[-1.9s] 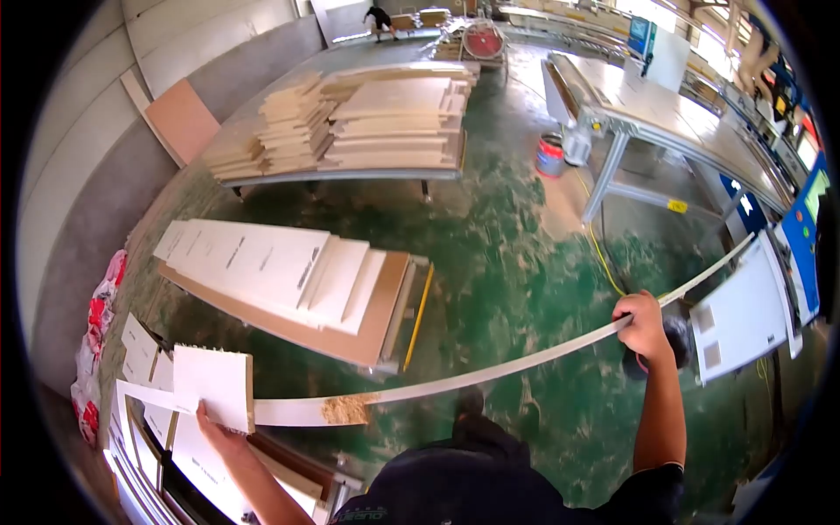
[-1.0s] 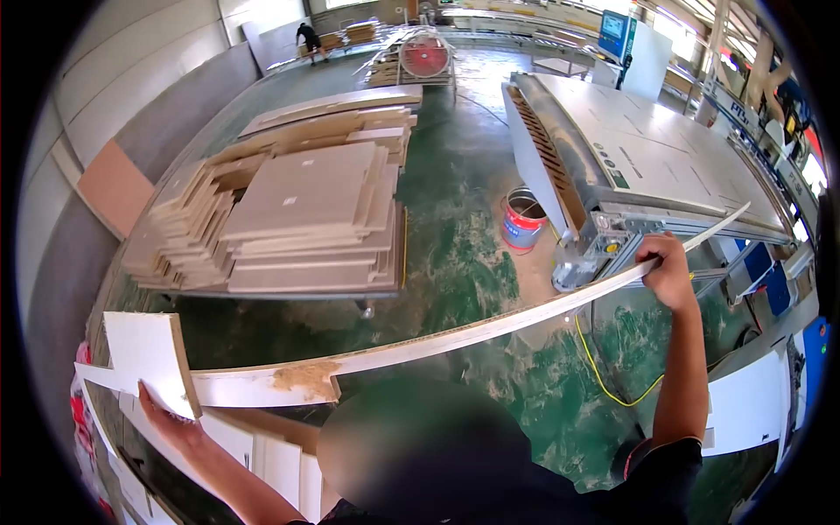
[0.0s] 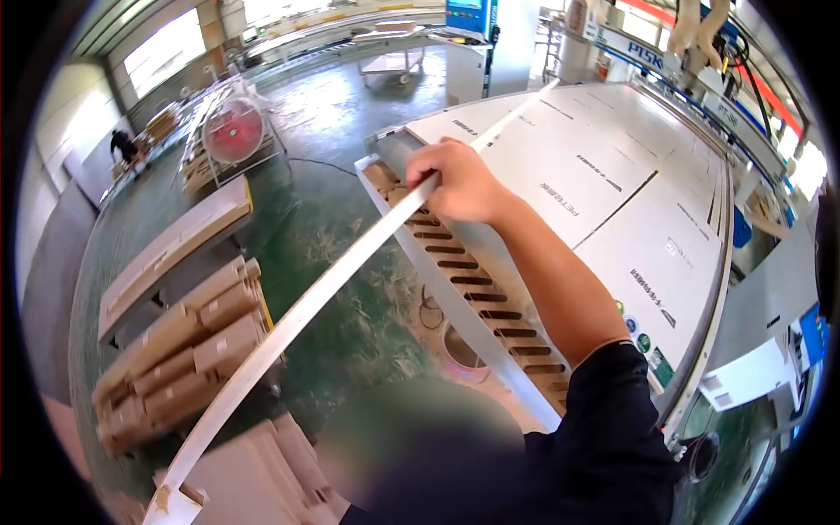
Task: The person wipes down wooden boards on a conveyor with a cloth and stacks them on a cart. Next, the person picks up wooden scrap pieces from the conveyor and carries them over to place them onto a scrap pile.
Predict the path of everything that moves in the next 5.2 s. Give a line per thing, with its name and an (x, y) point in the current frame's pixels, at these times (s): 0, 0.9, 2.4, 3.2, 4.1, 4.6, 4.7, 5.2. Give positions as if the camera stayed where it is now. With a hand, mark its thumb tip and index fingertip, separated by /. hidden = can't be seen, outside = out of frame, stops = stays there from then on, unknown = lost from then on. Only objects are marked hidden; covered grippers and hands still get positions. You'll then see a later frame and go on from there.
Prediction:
long L-shaped wooden strip: (217, 413) (206, 136) (282, 68) (283, 63) (264, 71) (272, 80) (273, 81) (267, 75)
small rectangular wooden offcut: hidden (105, 251) (244, 84) (254, 77) (251, 86) (224, 104) stops
right hand: (435, 197)/(425, 188) (304, 89)/(301, 87) (341, 65)/(341, 65) (328, 59)/(328, 59) (291, 65)/(292, 66) stops

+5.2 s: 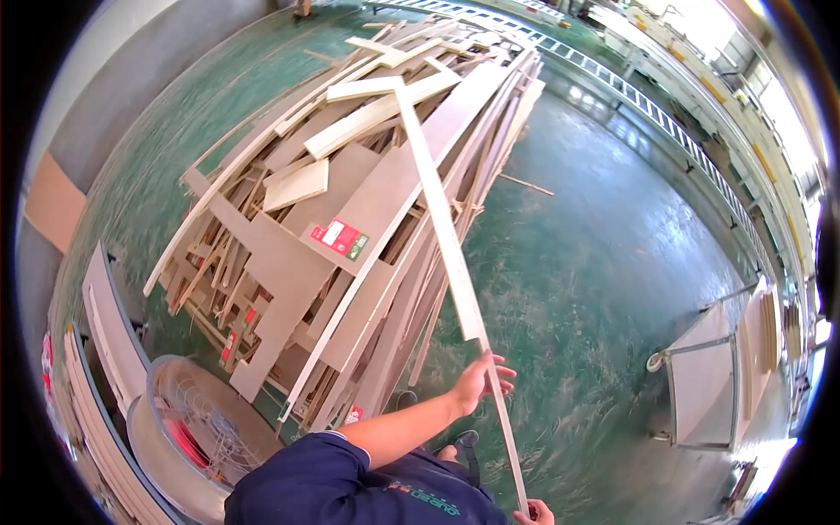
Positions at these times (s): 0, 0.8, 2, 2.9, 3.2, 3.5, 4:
long L-shaped wooden strip: (471, 328) (508, 235) (517, 178) (556, 309) (557, 344) (484, 354) (399, 226)
left hand: (486, 352)/(502, 362) (542, 272)/(549, 291) (516, 423)/(512, 432) (550, 427)/(540, 425) outside outside (270, 419)/(266, 409)
right hand: (519, 513)/(524, 507) (534, 498)/(531, 501) (522, 302)/(525, 296) outside outside outside outside

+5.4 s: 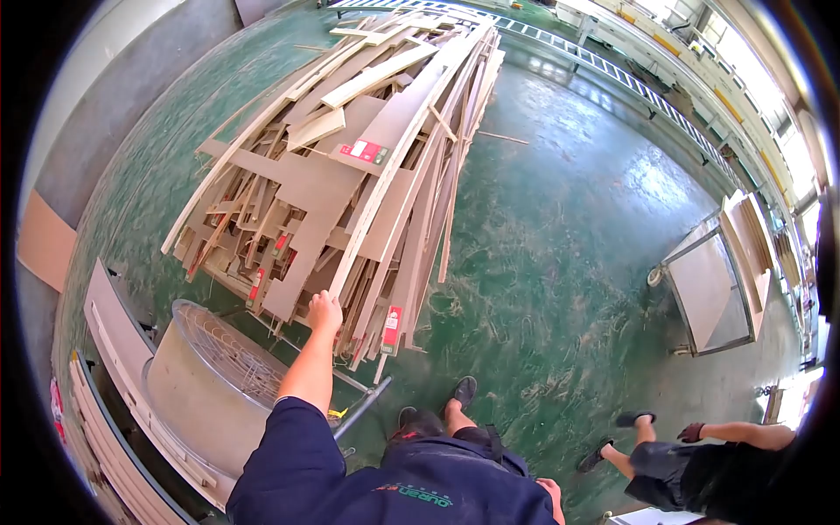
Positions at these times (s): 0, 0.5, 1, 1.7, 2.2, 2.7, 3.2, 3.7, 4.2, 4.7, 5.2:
long L-shaped wooden strip: (404, 147) (428, 147) (432, 148) (437, 137) (448, 91) (448, 91) (448, 91) (455, 87) (457, 66) stops
left hand: (337, 299)/(328, 298) (370, 310)/(359, 310) (369, 307)/(358, 313) (367, 308)/(352, 306) (470, 247)/(456, 249) (492, 103)/(489, 107) (466, 79)/(468, 91) (455, 68)/(459, 75) (449, 69)/(453, 75) (468, 76)/(471, 82) (553, 123)/(556, 129)

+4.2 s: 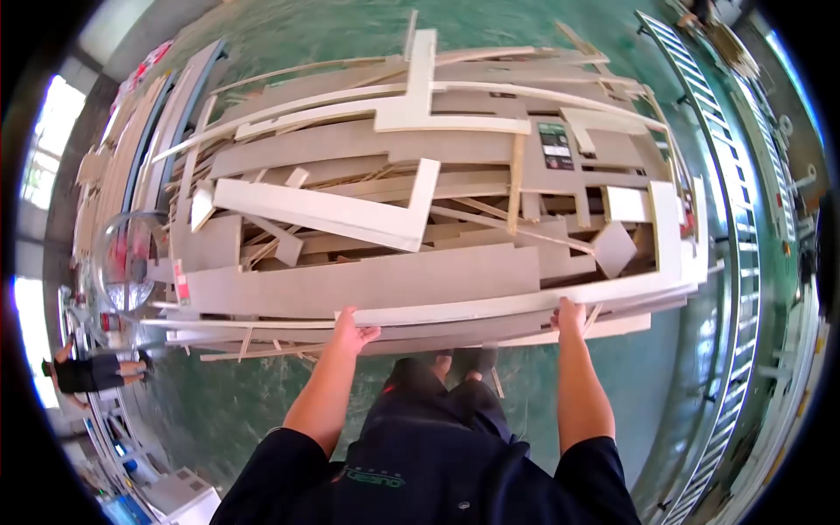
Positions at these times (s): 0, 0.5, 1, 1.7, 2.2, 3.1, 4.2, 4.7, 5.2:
long L-shaped wooden strip: (367, 319) (342, 322) (342, 322) (342, 322) (342, 322) hidden hidden hidden hidden
left hand: (354, 307)/(366, 313) (359, 344)/(362, 349) (376, 469)/(380, 470) (278, 485)/(285, 485) (234, 469)/(238, 469) (138, 396)/(142, 398) (100, 304)/(101, 306) stops
right hand: (562, 300)/(563, 302) (549, 324)/(553, 318) (440, 382)/(439, 374) (296, 392)/(302, 390) (166, 388)/(168, 388) (140, 344)/(142, 343) (108, 269)/(110, 269) (85, 257)/(86, 257) (69, 272)/(71, 272)

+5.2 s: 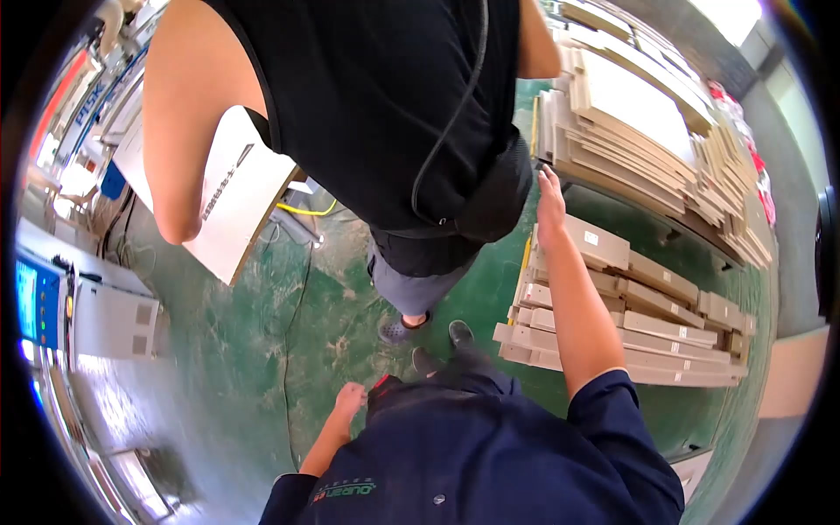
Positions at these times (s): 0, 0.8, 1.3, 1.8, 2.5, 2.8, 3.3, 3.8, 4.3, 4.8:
left hand: (364, 388)/(366, 392) (373, 338)/(375, 340) (418, 329)/(419, 332) (443, 283)/(446, 288) (448, 118)/(452, 124) (458, 59)/(458, 66) outside (450, 16)/(450, 19) outside outside
right hand: (543, 177)/(542, 168) (524, 154)/(514, 152) (455, 145)/(441, 153) (461, 142)/(451, 149) (502, 49)/(499, 52) (525, 51)/(524, 53) (523, 48)/(524, 54) outside outside outside

